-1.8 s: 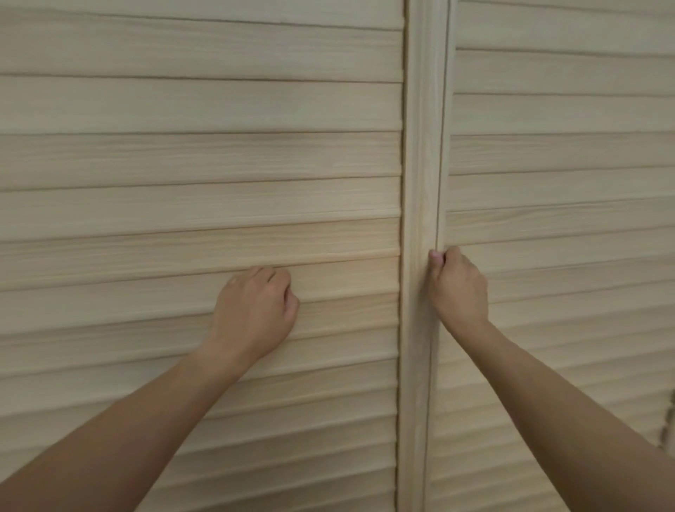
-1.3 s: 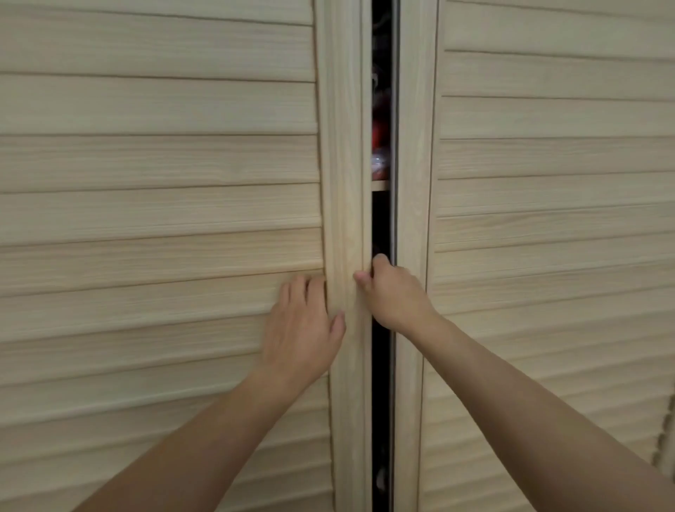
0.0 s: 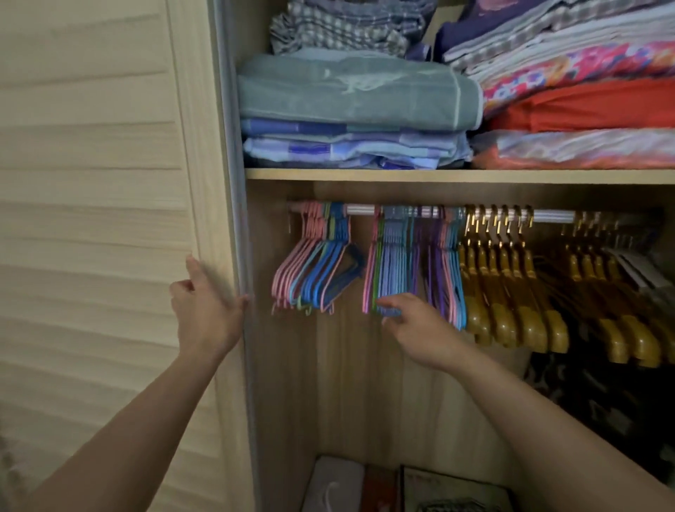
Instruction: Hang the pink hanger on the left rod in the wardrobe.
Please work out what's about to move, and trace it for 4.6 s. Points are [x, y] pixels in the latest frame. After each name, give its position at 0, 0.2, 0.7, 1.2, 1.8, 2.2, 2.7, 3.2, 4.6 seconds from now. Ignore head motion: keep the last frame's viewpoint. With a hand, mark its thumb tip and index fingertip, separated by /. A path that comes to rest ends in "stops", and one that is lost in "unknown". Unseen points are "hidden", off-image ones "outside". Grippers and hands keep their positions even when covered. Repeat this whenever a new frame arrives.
louvered wooden sliding door: [121, 253] [108, 259] [116, 218] stops
bunch of pink and blue plastic hangers: [314, 264] [314, 264] [314, 264] [320, 261] [323, 262] [325, 262] [373, 267] [386, 268] [353, 259]
bunch of blue and purple plastic hangers: [413, 266] [413, 266] [406, 268] [406, 268] [407, 264] [405, 264] [426, 265] [441, 267] [418, 273]
bunch of wooden hangers: [512, 290] [512, 290] [512, 290] [512, 290] [512, 290] [512, 290] [512, 290] [538, 287] [521, 291]
pink plastic hanger: hidden hidden hidden hidden hidden hidden [294, 262] [294, 262] [284, 253]
left hand: [247, 293]/[184, 255] [246, 295]/[185, 255] [239, 296]/[208, 247] [317, 264]/[299, 259] [330, 277]/[305, 256] [315, 259]/[310, 259] [361, 264]/[363, 262] [376, 264]/[373, 275] [227, 233]/[197, 184]
right hand: [383, 317]/[377, 300] [369, 303]/[364, 289] [370, 309]/[368, 296] [402, 278]/[394, 272] [403, 260]/[394, 257] [400, 267]/[392, 264] [421, 268]/[412, 265] [424, 262]/[413, 262] [262, 287]/[279, 286]

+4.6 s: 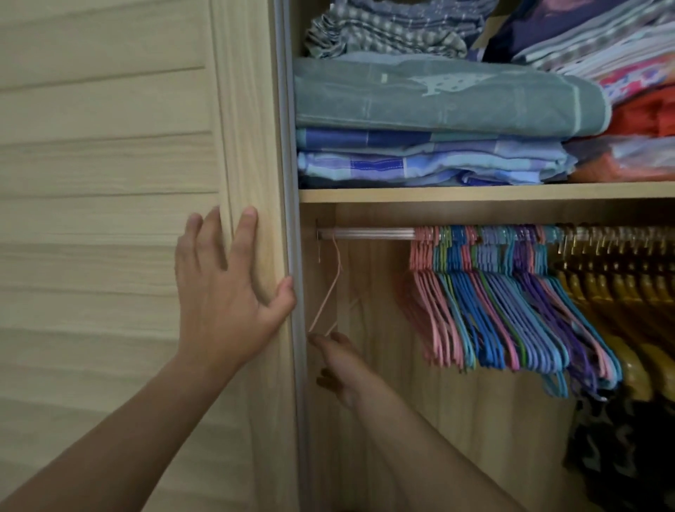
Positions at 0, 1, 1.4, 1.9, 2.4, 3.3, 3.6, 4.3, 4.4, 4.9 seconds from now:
pink plastic hanger: [331, 290] [316, 286] [311, 277] stops
pink plastic hanger: hidden hidden [408, 297] [406, 297] [405, 296] [378, 476] outside outside outside outside
left hand: [283, 274]/[243, 210] [286, 283]/[248, 215] [288, 281]/[250, 217] [288, 281]/[254, 222] [288, 281]/[254, 222] [297, 426]/[289, 392] outside outside outside outside
right hand: [308, 335]/[322, 331] [306, 331]/[310, 347] [437, 342]/[438, 339] [445, 358]/[442, 342] [443, 346]/[438, 330] [440, 477]/[435, 494] outside outside outside outside

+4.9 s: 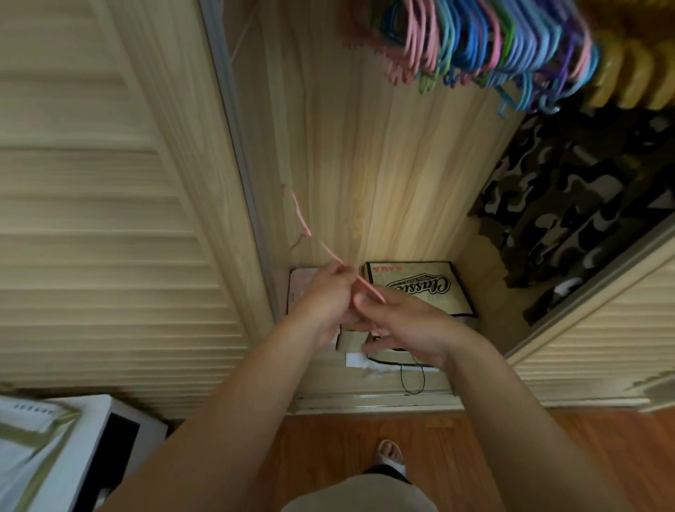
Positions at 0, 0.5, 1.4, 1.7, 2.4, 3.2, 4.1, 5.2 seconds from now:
pink plastic hanger: [322, 251] [338, 70] outside outside outside stops
pink plastic hanger: hidden hidden hidden hidden outside outside [359, 326] [338, 267]
left hand: [357, 266]/[367, 270] outside outside outside outside outside [308, 388]/[310, 368] [361, 284]/[366, 289]
right hand: [352, 292]/[340, 293] [384, 104]/[356, 118] [255, 3]/outside [221, 4]/outside [405, 39]/[430, 7] outside [404, 269]/[407, 291] [374, 301]/[362, 304]

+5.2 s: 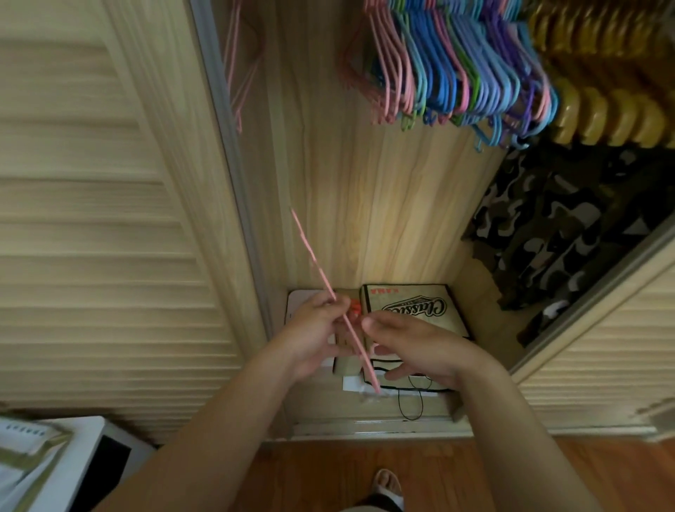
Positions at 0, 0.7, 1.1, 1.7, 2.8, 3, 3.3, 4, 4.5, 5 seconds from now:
pink plastic hanger: [327, 285] [345, 149] [316, 40] [298, 57] [264, 69] stops
pink plastic hanger: hidden hidden hidden hidden [371, 11] [371, 11] [369, 7] [323, 66] [332, 406] [306, 381]
left hand: [350, 301]/[355, 307] [299, 122]/[310, 121] outside outside outside outside outside outside [285, 378]/[290, 376] [293, 438]/[296, 449]
right hand: [361, 317]/[351, 321] [372, 198]/[351, 212] [325, 32]/[307, 63] [283, 40]/[291, 60] [386, 88]/[397, 77] [379, 144]/[392, 91] [405, 103]/[409, 85] [357, 63]/[351, 65] [371, 332]/[353, 331] [390, 308]/[373, 309]

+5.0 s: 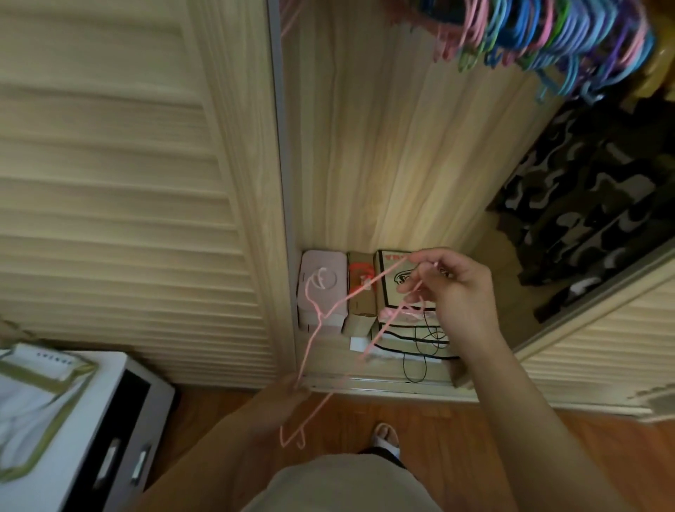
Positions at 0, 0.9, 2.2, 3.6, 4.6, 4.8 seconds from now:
pink plastic hanger: [337, 333] [358, 289] outside outside stops
pink plastic hanger: hidden hidden hidden outside outside [364, 78]
left hand: [312, 388]/[314, 398] [378, 316]/[383, 316] unknown
right hand: [427, 267]/[409, 266] [391, 309]/[369, 326] outside [475, 54]/[481, 18] outside [400, 50]/[397, 67]

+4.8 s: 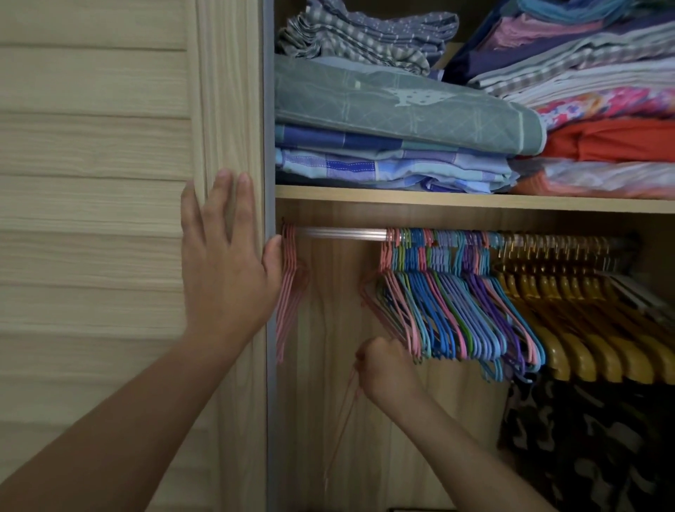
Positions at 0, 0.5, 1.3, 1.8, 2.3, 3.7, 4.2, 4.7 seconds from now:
pink plastic hanger: [340, 380] outside outside outside [373, 432] [297, 296] [289, 293] [289, 293]
left hand: [272, 228]/[232, 174] outside outside outside [280, 381]/[294, 364] [262, 231]/[238, 178] [259, 238]/[236, 184] [259, 240]/[235, 187]
right hand: [365, 361]/[364, 371] [407, 483]/[396, 460] outside outside [410, 466]/[385, 482] [303, 325]/[319, 312] [415, 366]/[414, 334] [413, 355]/[405, 340]

